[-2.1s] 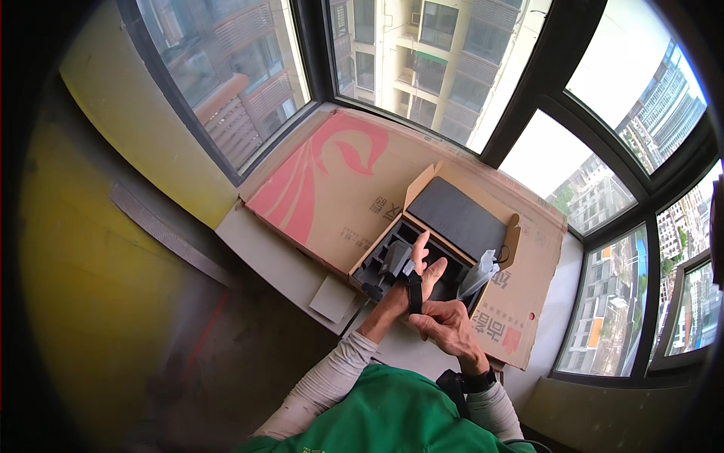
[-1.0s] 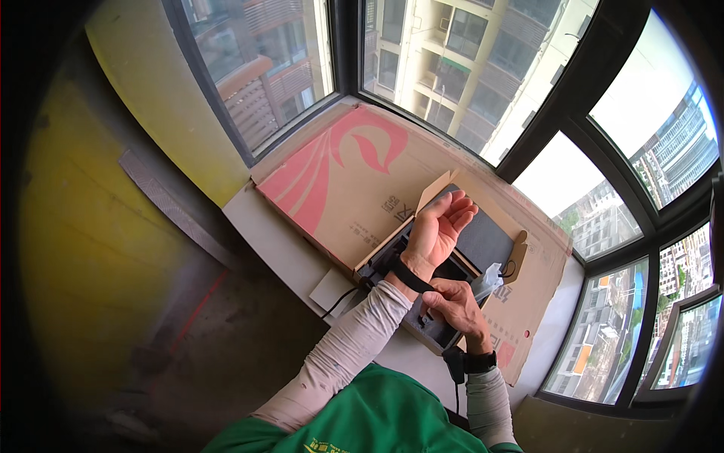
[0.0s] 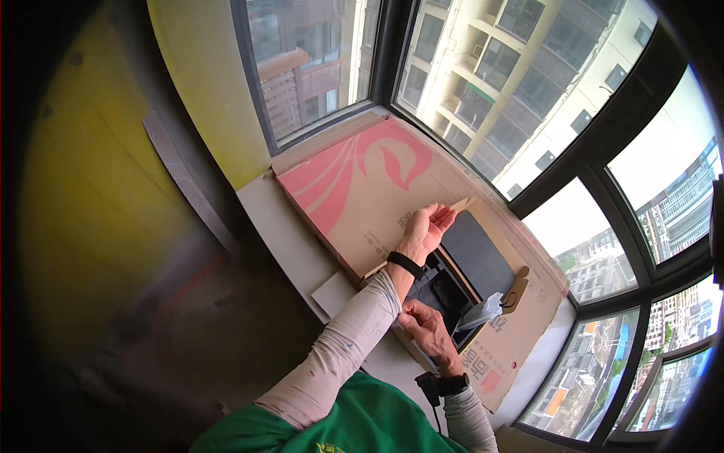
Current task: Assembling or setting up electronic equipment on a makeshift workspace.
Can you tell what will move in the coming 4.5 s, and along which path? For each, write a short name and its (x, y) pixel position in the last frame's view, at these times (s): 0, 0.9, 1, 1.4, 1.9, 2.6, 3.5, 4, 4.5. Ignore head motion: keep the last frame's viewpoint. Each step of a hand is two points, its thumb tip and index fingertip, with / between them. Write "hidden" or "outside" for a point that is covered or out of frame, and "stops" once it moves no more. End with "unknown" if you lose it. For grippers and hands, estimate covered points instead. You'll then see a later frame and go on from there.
left hand: (436, 200)/(441, 203) (447, 299)/(449, 294) (456, 319)/(464, 308) (449, 349)/(450, 331) (433, 346)/(440, 330) (423, 251)/(432, 251) (427, 246)/(430, 246) (399, 212)/(408, 213) (375, 215)/(381, 213)
right hand: (397, 316)/(401, 320) (417, 319)/(412, 308) (421, 273)/(421, 271) (381, 319)/(397, 326) (378, 322)/(372, 308) (388, 342)/(381, 320) (358, 313)/(362, 308) (404, 287)/(400, 274) (367, 333)/(375, 318)

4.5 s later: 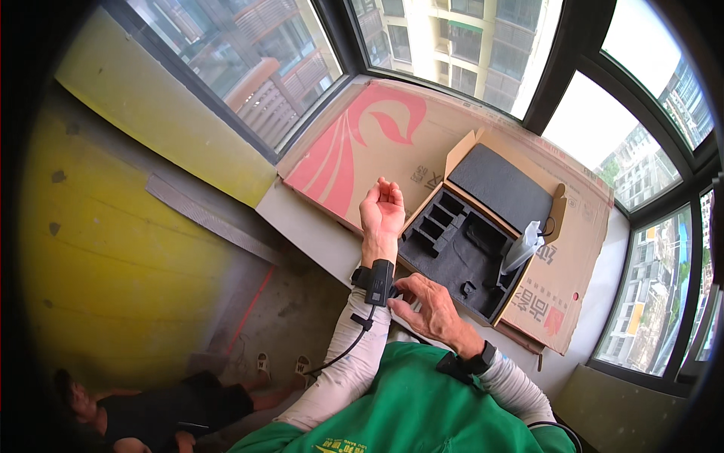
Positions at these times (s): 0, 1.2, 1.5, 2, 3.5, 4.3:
left hand: (378, 182)/(383, 179) (374, 170)/(377, 164) (405, 177)/(401, 167) (395, 182)/(400, 176) (382, 186)/(393, 178) (366, 165)/(388, 145)
right hand: (394, 305)/(399, 288) (401, 298)/(401, 304) (408, 297)/(410, 303) (421, 309)/(409, 291) (401, 310)/(392, 309) (371, 304)/(364, 298)

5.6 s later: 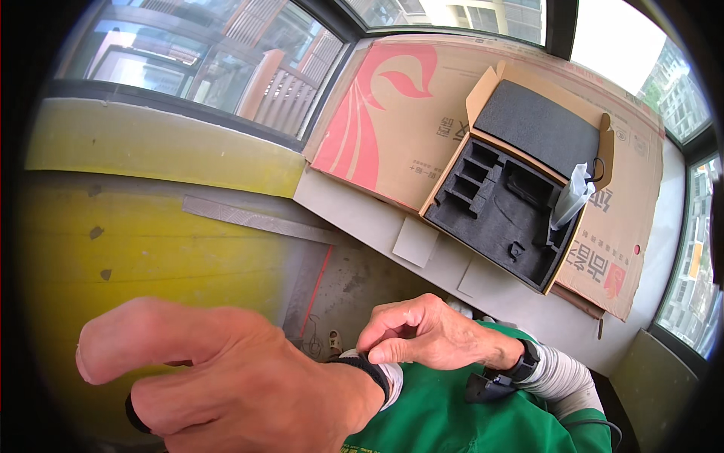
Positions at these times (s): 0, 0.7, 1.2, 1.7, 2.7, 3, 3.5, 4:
left hand: (142, 332)/(93, 345) (427, 149)/(461, 139) (382, 207)/(380, 206) (346, 224)/(359, 224) (296, 208)/(315, 195) (236, 207)/(248, 184) (299, 170)/(321, 159) (268, 140)/(292, 129)
right hand: (374, 356)/(363, 350) (417, 297)/(413, 286) (483, 300)/(485, 301) (409, 309)/(405, 295) (480, 291)/(477, 284) (549, 156)/(539, 157) (610, 117)/(605, 116) (655, 115)/(645, 103)

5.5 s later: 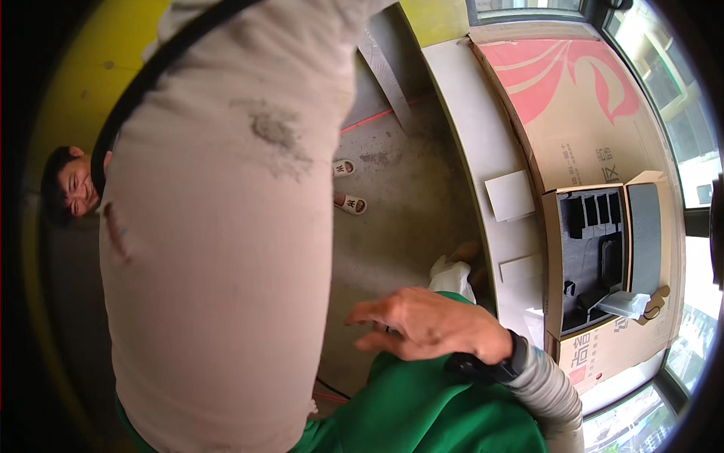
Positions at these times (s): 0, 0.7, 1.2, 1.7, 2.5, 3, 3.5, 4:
left hand: (615, 190)/(639, 230) (590, 138)/(604, 162) (576, 200)/(586, 220) (545, 131)/(561, 150) (601, 68)/(608, 80) (566, 61)/(571, 68) (523, 100)/(531, 109) (552, 214)/(557, 224)
right hand: (372, 345)/(363, 322) (272, 239)/(260, 204) (192, 352)/(198, 339) (524, 393)/(560, 388) outside outside (555, 387)/(553, 374) (610, 333)/(603, 330)

